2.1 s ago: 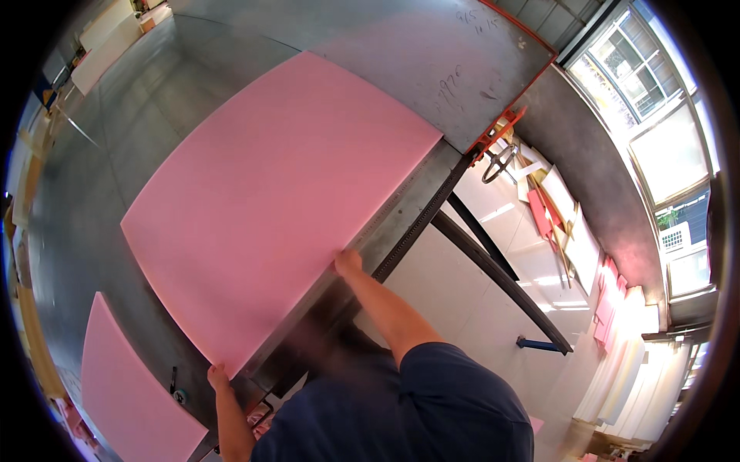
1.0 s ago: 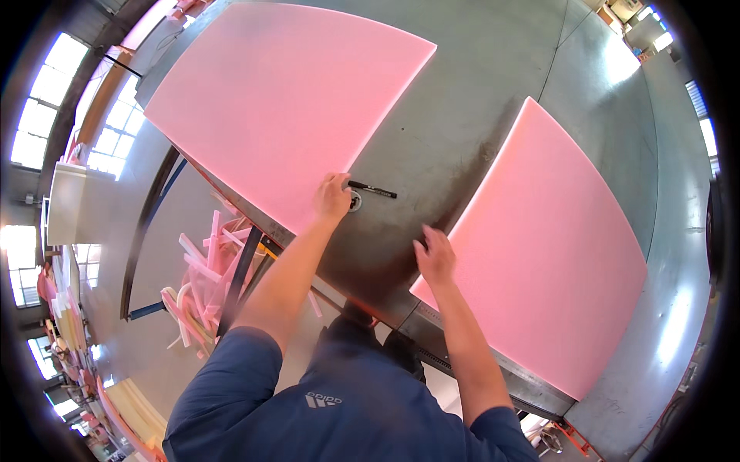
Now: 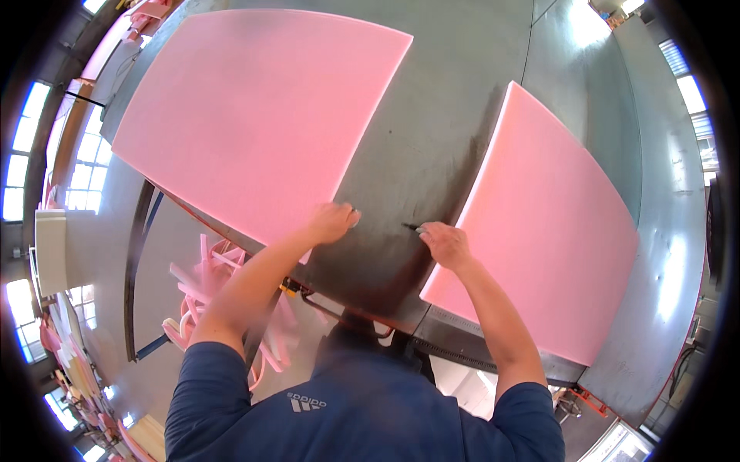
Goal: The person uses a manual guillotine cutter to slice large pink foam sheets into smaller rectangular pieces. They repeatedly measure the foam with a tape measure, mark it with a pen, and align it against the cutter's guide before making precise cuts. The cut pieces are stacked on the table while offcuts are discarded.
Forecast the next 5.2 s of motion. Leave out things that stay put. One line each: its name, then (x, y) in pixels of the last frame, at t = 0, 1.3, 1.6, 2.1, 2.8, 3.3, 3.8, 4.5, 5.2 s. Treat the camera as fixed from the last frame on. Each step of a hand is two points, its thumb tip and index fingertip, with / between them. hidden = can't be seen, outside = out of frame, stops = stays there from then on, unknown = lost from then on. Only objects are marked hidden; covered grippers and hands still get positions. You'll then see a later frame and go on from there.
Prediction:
tape measure: hidden (351, 219) (390, 278) (465, 346) (432, 345) (430, 340) (419, 338) stops
black marker pen: (419, 229) (455, 265) (467, 289) (479, 325) (484, 281) (458, 277) (466, 241) stops
left hand: (360, 217)/(348, 219) (354, 220)/(340, 210) (385, 274)/(391, 262) (458, 350)/(458, 328) (434, 330)/(434, 328) (433, 318)/(437, 323) (421, 316)/(425, 323) (424, 309)/(426, 319) (424, 309)/(426, 319)
right hand: (421, 236)/(424, 230) (451, 269)/(451, 268) (453, 288)/(452, 291) (462, 331)/(459, 329) (469, 291)/(469, 293) (446, 281)/(451, 287) (455, 247)/(462, 258) stops

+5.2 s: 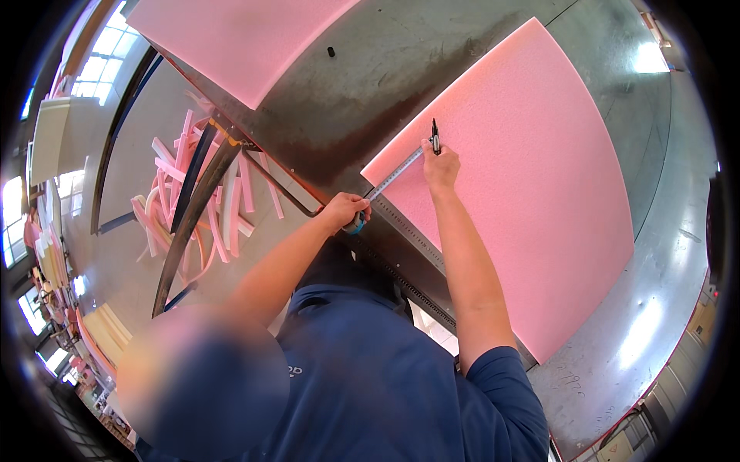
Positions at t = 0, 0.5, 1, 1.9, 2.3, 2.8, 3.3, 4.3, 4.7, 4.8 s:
large pink foam sheet: (524, 186) (524, 186) (524, 186) (524, 186) (524, 186) (524, 186) (524, 186) (531, 199) stops
tape measure: (354, 223) (353, 222) (354, 223) (333, 74) (325, 94) (323, 95) (314, 59) stops
black marker pen: (435, 137) (457, 145) (451, 147) (401, 156) (375, 104) (363, 111) (321, 73) stops
small black pen cap: (331, 52) (331, 52) (331, 52) (346, 59) (352, 81) (363, 95) (331, 59) stops
left hand: (369, 201)/(369, 214) (366, 201)/(368, 215) (366, 202)/(368, 214) (350, 59)/(344, 64) (356, 78)/(357, 92) (336, 72)/(328, 80) (348, 105)/(345, 78) (383, 120)/(394, 102) (388, 114)/(398, 98) (387, 112)/(398, 97)
right hand: (425, 139)/(430, 154) (460, 147)/(460, 144) (455, 150)/(457, 147) (405, 168)/(409, 166) (382, 114)/(387, 114) (357, 125)/(368, 120) (353, 177)/(366, 163) (427, 242)/(453, 243) (432, 237)/(457, 239) (433, 236)/(457, 238)

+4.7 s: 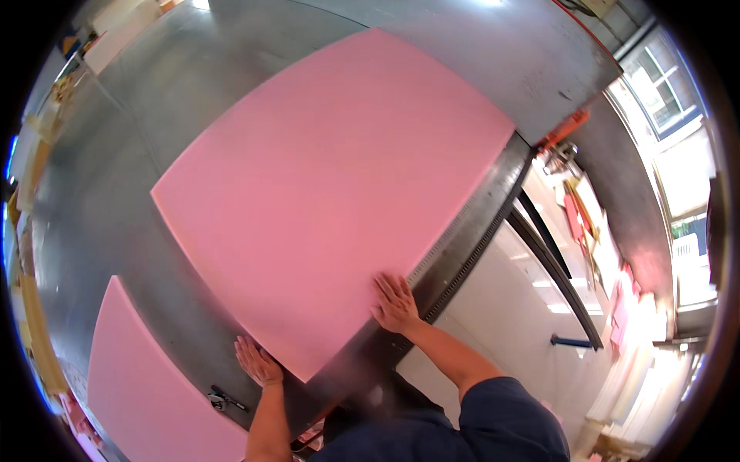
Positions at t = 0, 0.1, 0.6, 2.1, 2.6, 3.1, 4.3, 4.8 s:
large pink foam sheet: (333, 185) (333, 186) (320, 206) (314, 162) (323, 156) (333, 157) (353, 165) (355, 167)
left hand: (261, 349)/(246, 338) (259, 349)/(245, 338) (260, 343)/(243, 333) (264, 298)/(241, 289) (271, 262)/(252, 255) (282, 242)/(266, 237) (298, 231)/(284, 227) (299, 232)/(286, 228)
right hand: (373, 308)/(374, 281) (372, 306)/(373, 281) (371, 296)/(371, 271) (367, 251)/(367, 224) (364, 222)/(365, 199) (367, 208)/(368, 189) (373, 203)/(374, 187) (375, 204)/(376, 188)

